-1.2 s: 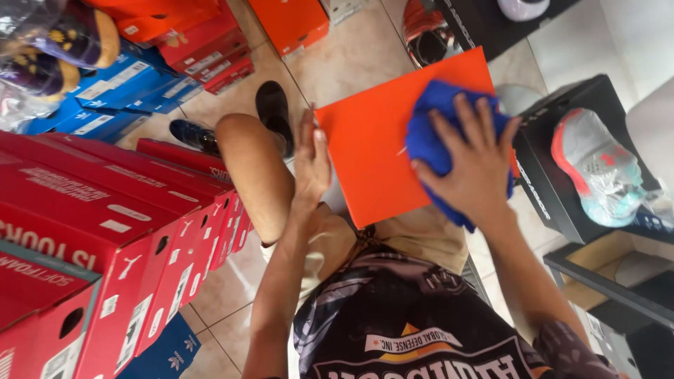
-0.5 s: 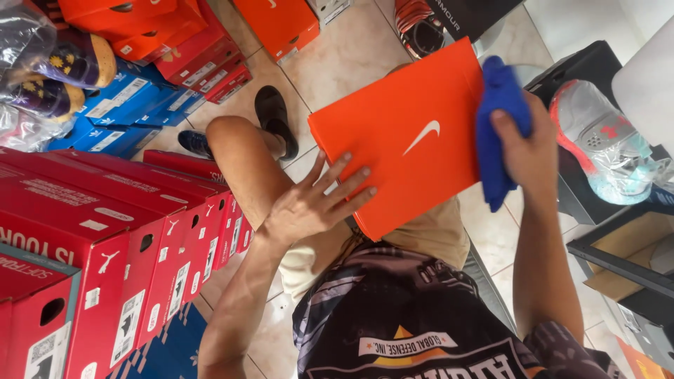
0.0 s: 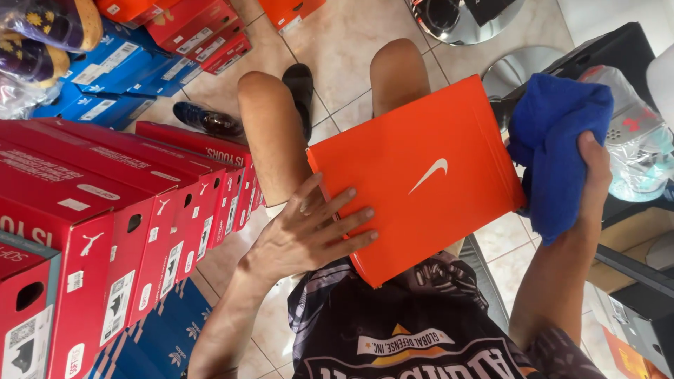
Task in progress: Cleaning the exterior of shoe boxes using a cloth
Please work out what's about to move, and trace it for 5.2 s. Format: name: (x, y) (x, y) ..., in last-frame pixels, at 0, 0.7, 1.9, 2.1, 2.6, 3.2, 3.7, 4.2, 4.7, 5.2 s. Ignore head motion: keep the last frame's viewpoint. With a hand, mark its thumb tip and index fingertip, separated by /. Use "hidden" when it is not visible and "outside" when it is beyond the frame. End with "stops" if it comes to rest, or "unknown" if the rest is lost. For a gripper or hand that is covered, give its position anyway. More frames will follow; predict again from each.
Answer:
orange Nike shoe box: (419, 179) (407, 172) (387, 173) (381, 178) (345, 168) (400, 125) (418, 120) (395, 139) (391, 146) (497, 149)
blue cleaning cloth: (556, 147) (521, 159) (505, 161) (497, 175) (464, 179) (596, 127) (350, 148) (519, 119) (525, 133) (613, 147)
left hand: (349, 241)/(373, 227) (354, 280)/(372, 259) (327, 205)/(262, 152) (324, 198)/(279, 147) (274, 162)/(259, 137) (306, 187)/(263, 129) (330, 199)/(280, 141) (329, 202)/(293, 140) (321, 201)/(305, 146) (400, 168)/(411, 82)
right hand: (585, 138)/(577, 129) (516, 138)/(503, 138) (519, 139)/(496, 136) (494, 153)/(478, 143) (450, 169)/(452, 145) (600, 127)/(631, 89) (328, 200)/(323, 147) (482, 130)/(515, 100) (518, 124)/(537, 94) (611, 164)/(580, 166)

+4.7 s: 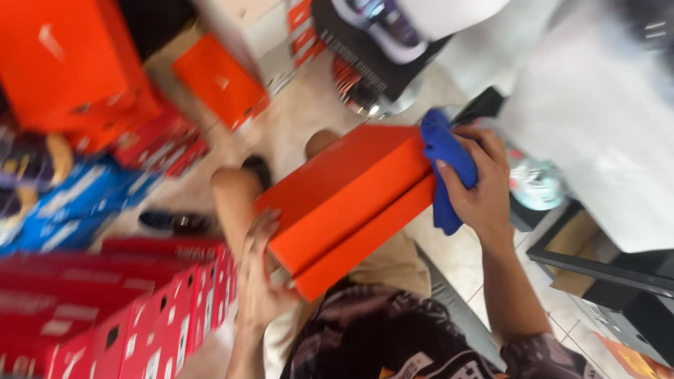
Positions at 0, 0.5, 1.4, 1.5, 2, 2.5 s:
orange Nike shoe box: (348, 205) (431, 185) (477, 102) (486, 117) (492, 133) (479, 145)
blue cleaning cloth: (447, 168) (524, 157) (551, 226) (559, 232) (528, 249) (490, 257)
left hand: (303, 265)/(277, 224) (354, 225)/(344, 158) (405, 124)/(423, 101) (414, 133)/(431, 128) (404, 131)/(441, 119) (426, 113)/(463, 59)
right hand: (439, 164)/(444, 139) (527, 171)/(507, 178) (598, 203)/(548, 201) (614, 199)/(553, 205) (561, 226)/(535, 207) (524, 234)/(496, 230)

